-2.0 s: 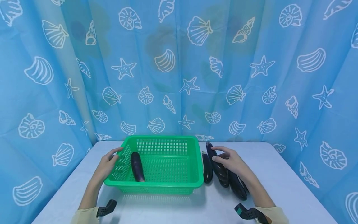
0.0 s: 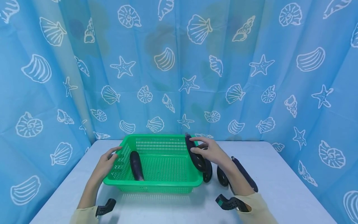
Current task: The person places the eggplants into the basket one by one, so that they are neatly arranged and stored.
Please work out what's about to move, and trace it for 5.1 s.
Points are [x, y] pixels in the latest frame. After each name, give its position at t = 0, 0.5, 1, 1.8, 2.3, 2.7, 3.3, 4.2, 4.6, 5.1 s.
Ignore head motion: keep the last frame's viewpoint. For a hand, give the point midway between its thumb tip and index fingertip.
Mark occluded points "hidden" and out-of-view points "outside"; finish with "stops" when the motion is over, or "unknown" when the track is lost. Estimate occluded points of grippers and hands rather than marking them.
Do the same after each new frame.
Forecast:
dark purple eggplant: [195, 154] [190, 156] [185, 158] [178, 159] [172, 159] [167, 162] [161, 165] [153, 168] [150, 169] [147, 170]
right hand: [193, 142] [187, 145] [182, 147] [175, 148] [169, 149] [165, 151] [159, 154] [151, 159] [148, 160] [146, 160]

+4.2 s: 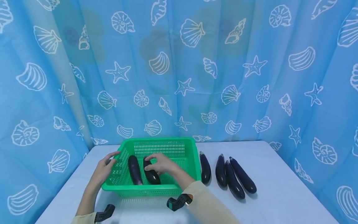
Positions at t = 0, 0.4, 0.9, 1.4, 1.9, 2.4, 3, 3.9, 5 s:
dark purple eggplant: [151, 171] [148, 172] stops
right hand: [149, 162] [146, 163] [144, 163] [144, 164] [145, 168] [147, 168] [150, 164] [159, 163] [168, 164]

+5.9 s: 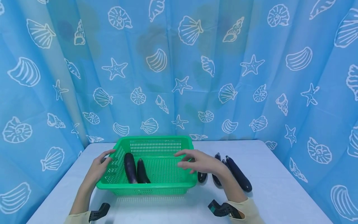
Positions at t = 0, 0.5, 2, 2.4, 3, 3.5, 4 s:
right hand: [179, 158] [190, 157] [224, 156] [230, 158] [234, 163] stops

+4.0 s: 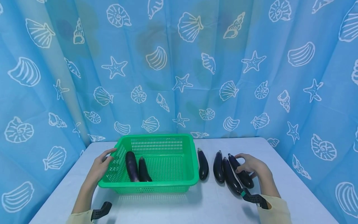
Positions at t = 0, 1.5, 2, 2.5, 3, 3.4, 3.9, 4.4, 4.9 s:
dark purple eggplant: [241, 171] [241, 171] [241, 169] [242, 167] [240, 164] [239, 164] [239, 161] [236, 159] [231, 158]
right hand: [237, 162] [237, 162] [238, 160] [238, 157] [237, 155] [236, 155] [236, 152] [231, 149] [227, 147]

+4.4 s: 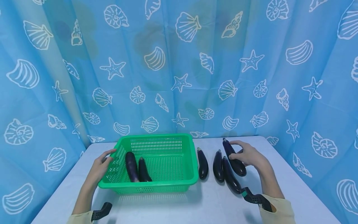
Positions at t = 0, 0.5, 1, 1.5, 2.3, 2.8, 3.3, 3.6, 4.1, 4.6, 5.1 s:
dark purple eggplant: [234, 158] [230, 157] [226, 156] [222, 156] [214, 158] [209, 158] [205, 159] [203, 158] [201, 156] [195, 154] [190, 153]
right hand: [230, 148] [226, 146] [222, 145] [219, 145] [211, 146] [207, 148] [202, 148] [202, 148] [199, 145] [194, 144] [188, 143]

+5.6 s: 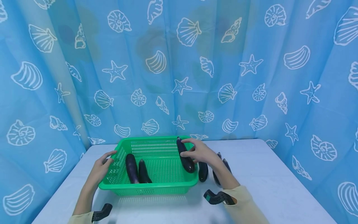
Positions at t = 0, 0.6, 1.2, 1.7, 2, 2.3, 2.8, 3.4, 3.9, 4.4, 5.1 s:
dark purple eggplant: [185, 156] [178, 158] [172, 160] [161, 163] [157, 165] [155, 166] [152, 168] [153, 171] [153, 173] [154, 173] [150, 173]
right hand: [184, 146] [176, 149] [170, 151] [160, 155] [156, 157] [154, 158] [152, 160] [153, 163] [153, 166] [154, 167] [151, 169]

